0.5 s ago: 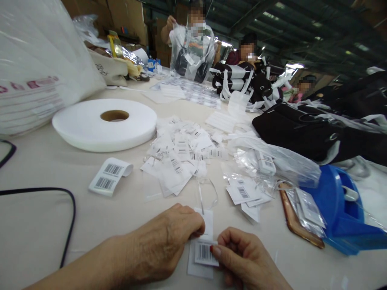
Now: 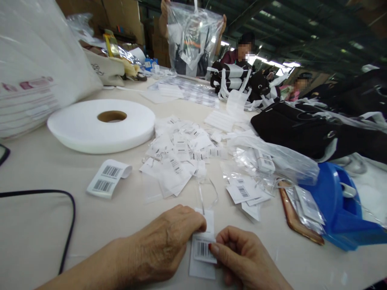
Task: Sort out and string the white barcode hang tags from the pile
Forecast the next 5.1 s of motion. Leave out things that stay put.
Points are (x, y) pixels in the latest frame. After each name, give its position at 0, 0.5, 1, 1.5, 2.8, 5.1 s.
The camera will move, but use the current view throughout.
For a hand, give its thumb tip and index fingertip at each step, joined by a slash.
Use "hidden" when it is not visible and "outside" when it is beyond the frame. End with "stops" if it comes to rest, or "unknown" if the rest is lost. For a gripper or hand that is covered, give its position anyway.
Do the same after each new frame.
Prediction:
white barcode sticker: (205, 249) (204, 247) (204, 248) (203, 248) (202, 248) (242, 223)
white hang tag with string: (203, 243) (203, 242) (204, 243) (203, 244) (203, 242) (241, 218)
left hand: (181, 239)/(201, 239) (177, 239)/(201, 240) (187, 237)/(201, 243) (194, 232)/(201, 240) (188, 231)/(199, 233) unknown
right hand: (208, 241)/(219, 256) (206, 239)/(216, 254) (207, 242)/(215, 253) (210, 245)/(213, 256) (201, 284)/(198, 257) (292, 150)/(286, 160)

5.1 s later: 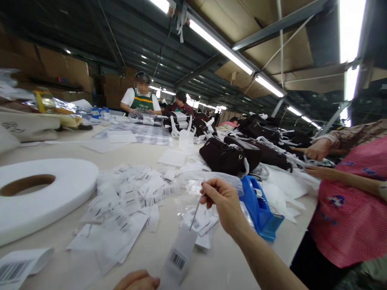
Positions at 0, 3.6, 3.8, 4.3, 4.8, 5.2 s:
bunch of white hang tags: hidden hidden hidden (113, 236) (128, 212) (138, 218)

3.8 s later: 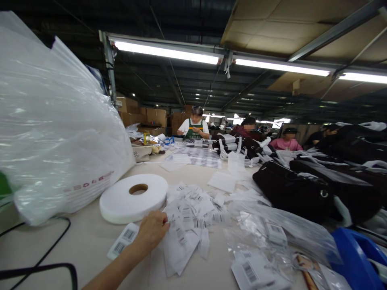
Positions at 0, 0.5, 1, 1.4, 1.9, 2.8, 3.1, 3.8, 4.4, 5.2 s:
bunch of white hang tags: hidden (176, 244) (189, 227) (197, 236) (193, 238) (214, 215) (206, 219) (213, 214) (217, 187) (237, 184)
left hand: (170, 220)/(167, 225) (174, 204)/(171, 209) (185, 193)/(185, 198) (199, 210)/(198, 214) (194, 215)/(193, 217) (184, 202)/(189, 203) (183, 193)/(185, 197) (185, 193)/(182, 205) (196, 194)/(198, 186) unknown

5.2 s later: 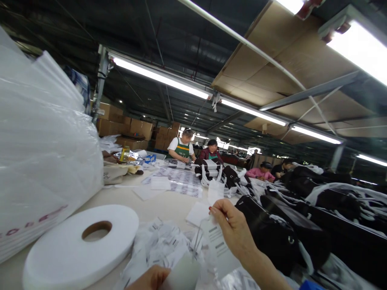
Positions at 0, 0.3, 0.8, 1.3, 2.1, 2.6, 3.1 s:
bunch of white hang tags: (219, 246) (224, 242) (220, 247) (223, 254) (223, 254) (220, 253) (212, 249)
right hand: (213, 208)/(216, 218) (220, 205)/(222, 213) (214, 212)/(217, 221) (224, 216)/(227, 226) (225, 217)/(228, 228) (224, 217)/(227, 228) (220, 218)/(222, 230)

